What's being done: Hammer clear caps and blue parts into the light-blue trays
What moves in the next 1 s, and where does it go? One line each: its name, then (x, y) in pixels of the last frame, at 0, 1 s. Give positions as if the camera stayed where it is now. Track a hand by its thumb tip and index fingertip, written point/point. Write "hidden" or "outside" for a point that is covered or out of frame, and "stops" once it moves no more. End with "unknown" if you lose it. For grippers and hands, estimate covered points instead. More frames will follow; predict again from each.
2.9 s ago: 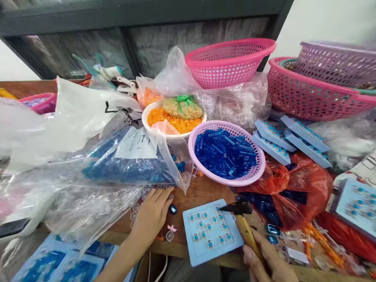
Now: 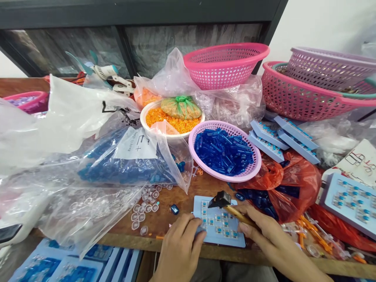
left hand: (199, 230)/(202, 226) (208, 206)/(211, 203)

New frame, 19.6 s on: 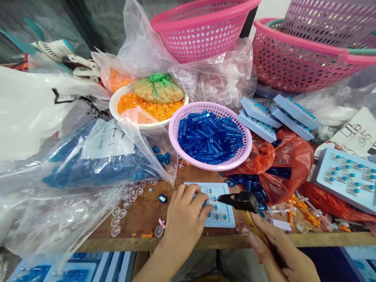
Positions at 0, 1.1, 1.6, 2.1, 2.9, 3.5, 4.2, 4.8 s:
small hammer with wooden handle: (249, 218) (228, 214) (229, 215) (229, 215) (237, 211) (250, 211) (242, 217) (238, 211)
left hand: (208, 201)/(208, 203) (205, 206)/(207, 204) (202, 205)/(208, 202) (202, 206)/(208, 203) (151, 195)/(156, 190) (205, 200)/(211, 196) (210, 201)/(219, 197) (140, 202)/(146, 197)
right hand: (253, 240)/(247, 218) (244, 237)/(229, 213) (241, 235)/(229, 215) (243, 234)/(229, 213) (245, 229)/(238, 209) (253, 227)/(249, 207) (253, 236)/(243, 213) (245, 229)/(238, 208)

